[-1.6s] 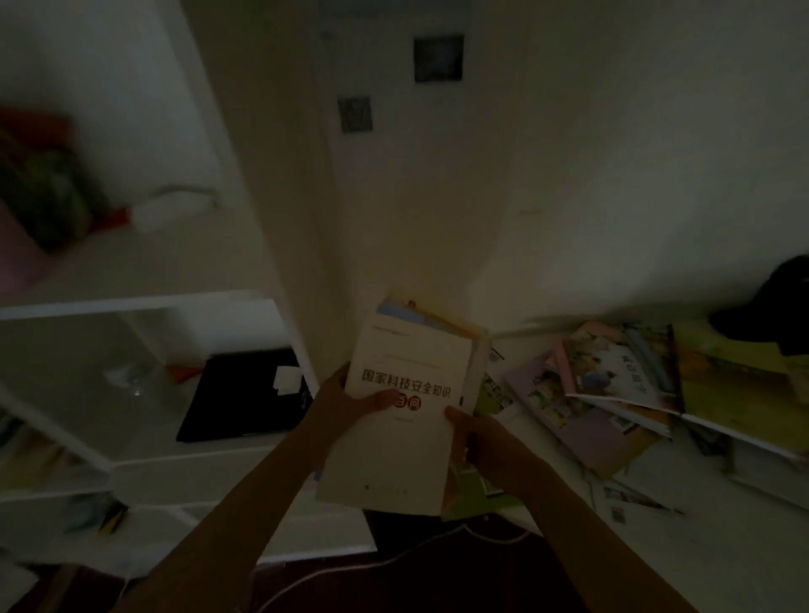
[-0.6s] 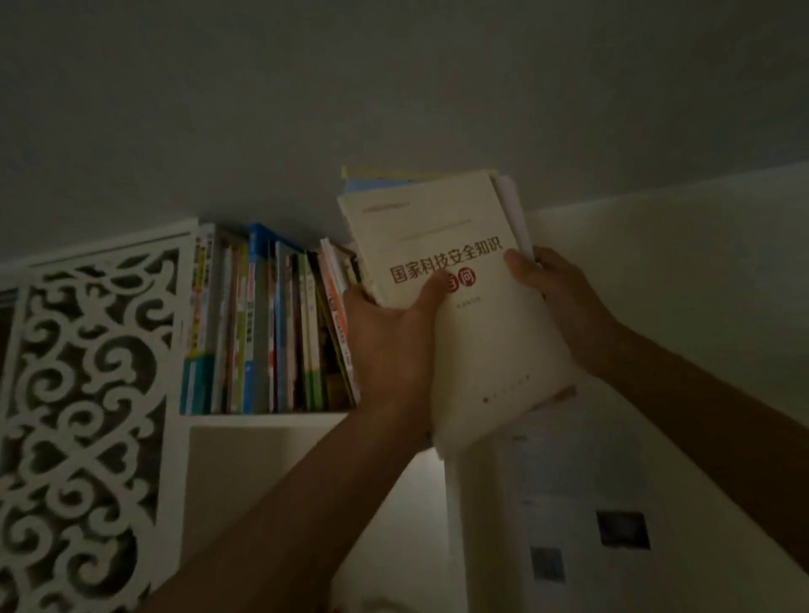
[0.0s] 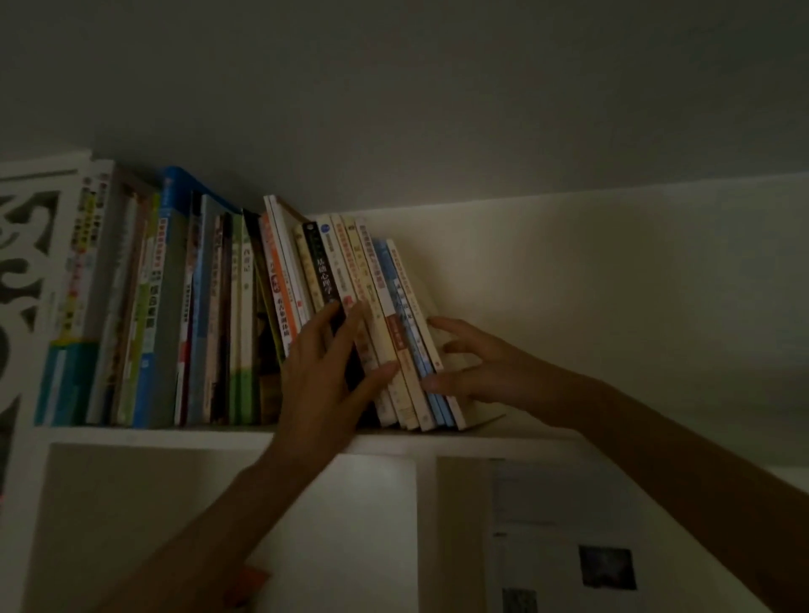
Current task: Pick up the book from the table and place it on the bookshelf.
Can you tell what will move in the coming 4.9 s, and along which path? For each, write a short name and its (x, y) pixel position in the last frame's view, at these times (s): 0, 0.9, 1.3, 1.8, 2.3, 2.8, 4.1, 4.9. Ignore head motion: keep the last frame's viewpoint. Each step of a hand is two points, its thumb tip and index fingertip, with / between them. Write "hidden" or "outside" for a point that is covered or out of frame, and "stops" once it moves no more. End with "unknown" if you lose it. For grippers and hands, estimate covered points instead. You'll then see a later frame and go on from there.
stack of books with white cover: (423, 339) (442, 429) hidden hidden hidden hidden hidden hidden
left hand: (401, 360)/(365, 293) outside outside outside outside outside outside outside
right hand: (415, 380)/(419, 313) outside/(610, 604) outside outside outside outside outside outside

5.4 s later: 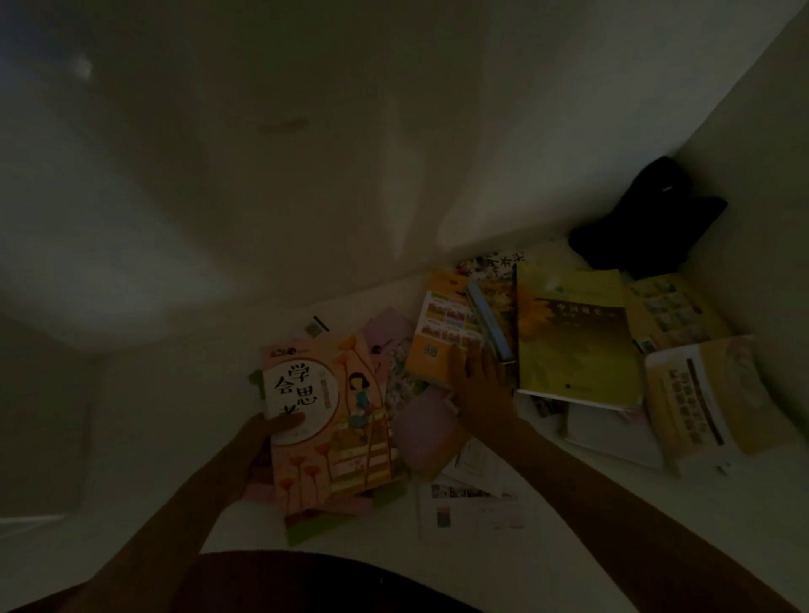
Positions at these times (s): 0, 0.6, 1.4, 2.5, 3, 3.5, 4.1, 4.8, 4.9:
green idiom story book: (316, 525) (324, 504) (309, 513) hidden (395, 280) (404, 286) hidden hidden hidden
pink idiom puzzle book: (262, 487) (266, 467) (269, 472) hidden (390, 291) (400, 296) hidden hidden hidden
orange book with girl on cover: (329, 423) (324, 406) (276, 403) (403, 313) (387, 306) (398, 308) hidden hidden hidden
green book with white title circle: (453, 331) (465, 307) (344, 415) (321, 369) (381, 366) (389, 373) (339, 429) hidden hidden
left hand: (308, 413)/(313, 416) (308, 399)/(307, 392) (312, 406)/(308, 390) (297, 376)/(299, 332) (377, 356)/(351, 321) (393, 387)/(346, 332) (318, 457)/(291, 340) unknown
right hand: (449, 420)/(464, 355) (463, 340)/(478, 299) (377, 452)/(430, 420) (357, 377)/(351, 348) (403, 380)/(427, 336) (401, 401)/(450, 342) (414, 412)/(424, 364) unknown

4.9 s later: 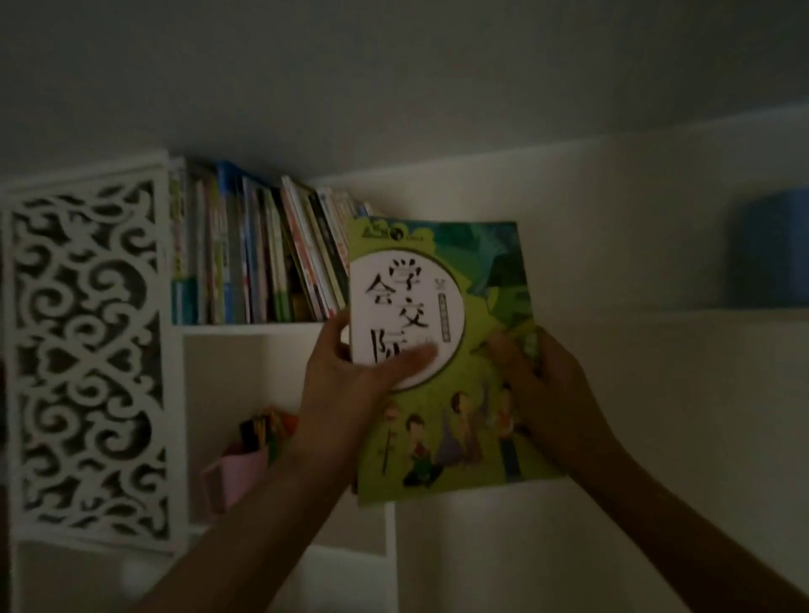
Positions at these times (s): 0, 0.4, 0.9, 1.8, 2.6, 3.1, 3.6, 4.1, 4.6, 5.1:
green idiom story book: hidden hidden (389, 263) (398, 298) hidden hidden hidden hidden hidden hidden
pink idiom puzzle book: hidden hidden (399, 266) (405, 298) hidden hidden hidden hidden hidden hidden
orange book with girl on cover: hidden hidden (406, 267) (410, 297) hidden hidden hidden hidden hidden hidden
green book with white title circle: (445, 358) (406, 228) (420, 265) (420, 296) hidden hidden hidden hidden hidden hidden
left hand: (439, 351)/(379, 303) (416, 216)/(375, 202) (406, 261)/(391, 254) (448, 377)/(454, 370) outside outside outside outside outside outside
right hand: (496, 333)/(483, 334) (454, 222)/(469, 207) (421, 275)/(427, 272) (475, 351)/(473, 347) outside outside outside outside outside outside

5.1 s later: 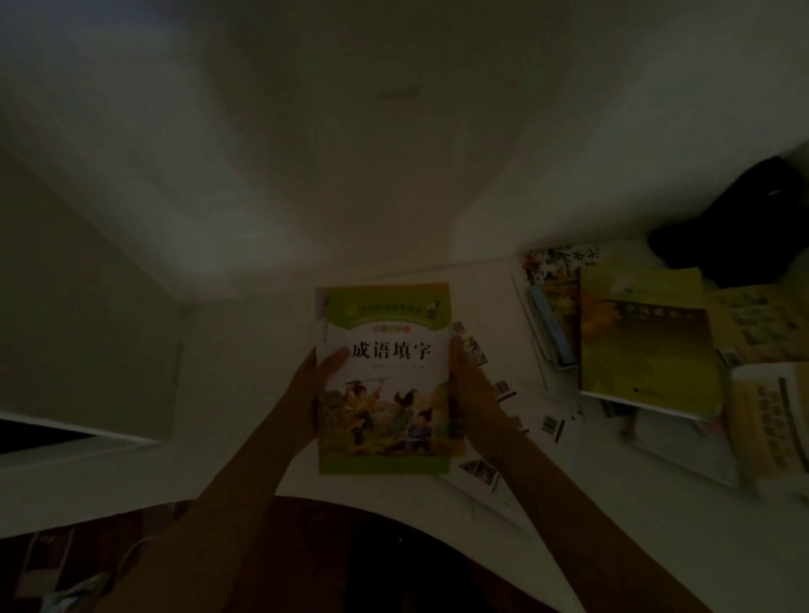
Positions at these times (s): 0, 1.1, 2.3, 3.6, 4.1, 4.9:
pair of purple and green books: (386, 379) (283, 336) stops
dark-covered picture booklet: hidden (383, 304) (372, 377) (309, 349) stops
picture booklet with phoenix cover: (478, 360) (478, 360) (384, 317) (298, 420) (273, 411) (273, 411)
bunch of picture booklets with Monkey King cover: (518, 455) (518, 455) (518, 455) (518, 455) (512, 450) (487, 428)
left hand: (356, 350)/(357, 339) (270, 376)/(230, 362) (332, 335)/(335, 319) (264, 386)/(226, 361) (481, 428)/(444, 400) (435, 387)/(428, 367)
right hand: (450, 336)/(424, 346) (421, 317)/(415, 299) (427, 375)/(423, 351) (356, 393)/(371, 375) (553, 457)/(588, 453) (520, 427)/(529, 404)

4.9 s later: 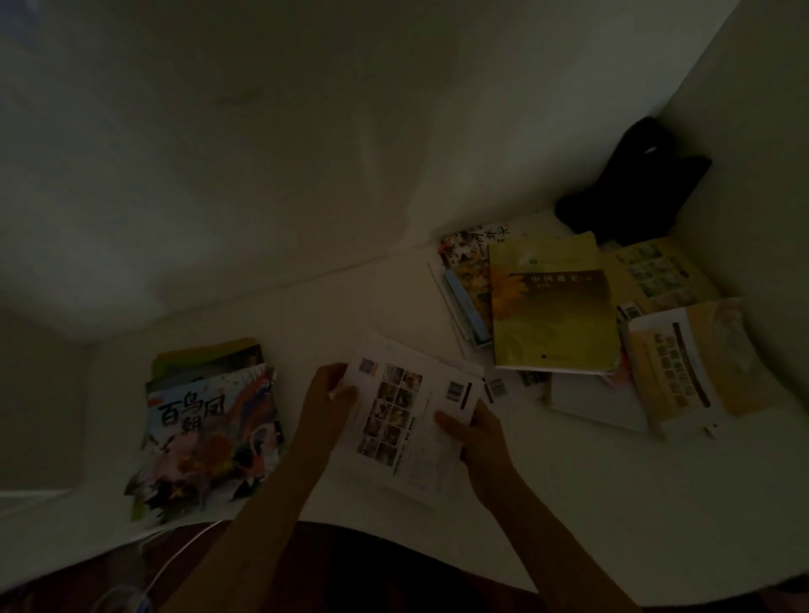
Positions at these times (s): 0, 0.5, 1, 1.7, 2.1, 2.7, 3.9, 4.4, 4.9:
bunch of picture booklets with Monkey King cover: (404, 417) (200, 407) (157, 455) (177, 449) (199, 451) (182, 453) (206, 451) (170, 434) (183, 436)
left hand: (352, 386)/(346, 366) (203, 369)/(242, 380) (150, 449)/(172, 443) (158, 433)/(167, 420) (157, 425)/(172, 418) (159, 444)/(169, 441) (137, 416)/(163, 426) (152, 405)/(161, 451) (176, 428)/(191, 421)
right hand: (436, 411)/(443, 387) (272, 428)/(251, 399) (220, 505)/(202, 471) (305, 427)/(326, 418) (326, 388)/(318, 374) (317, 397)/(317, 383) (336, 410)/(349, 402) (243, 354)/(255, 341) (259, 366)/(279, 353)

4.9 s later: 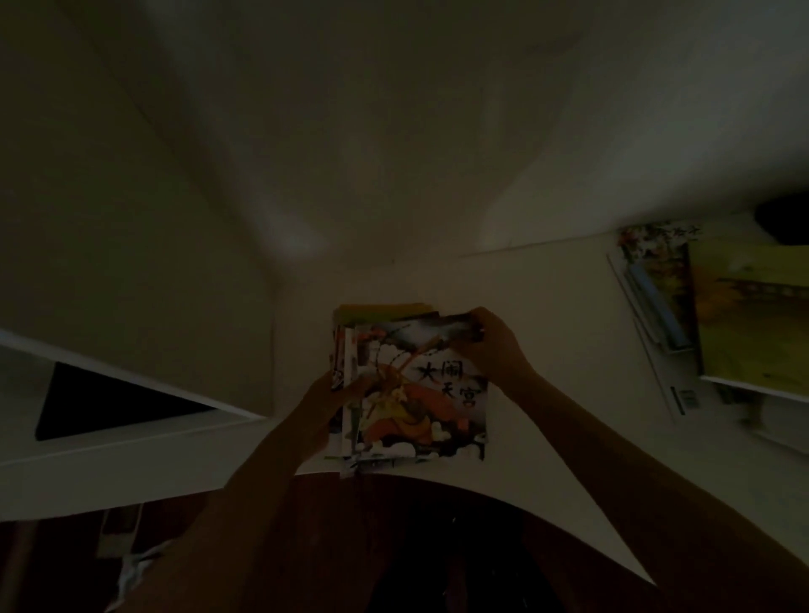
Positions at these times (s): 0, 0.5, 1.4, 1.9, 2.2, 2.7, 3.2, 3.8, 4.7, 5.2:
pair of purple and green books: (382, 312) (367, 311) (387, 268) (422, 304) (426, 272) hidden hidden hidden hidden hidden
bunch of picture booklets with Monkey King cover: (417, 389) (396, 392) (403, 357) (422, 363) (427, 370) hidden hidden hidden hidden hidden
left hand: (368, 380)/(374, 375) (362, 380)/(354, 373) (373, 347)/(372, 332) (391, 369)/(380, 330) (390, 357)/(365, 378) unknown
right hand: (447, 333)/(460, 323) (431, 365)/(444, 353) (430, 333)/(430, 319) (443, 356)/(460, 320) (454, 363)/(469, 326) unknown

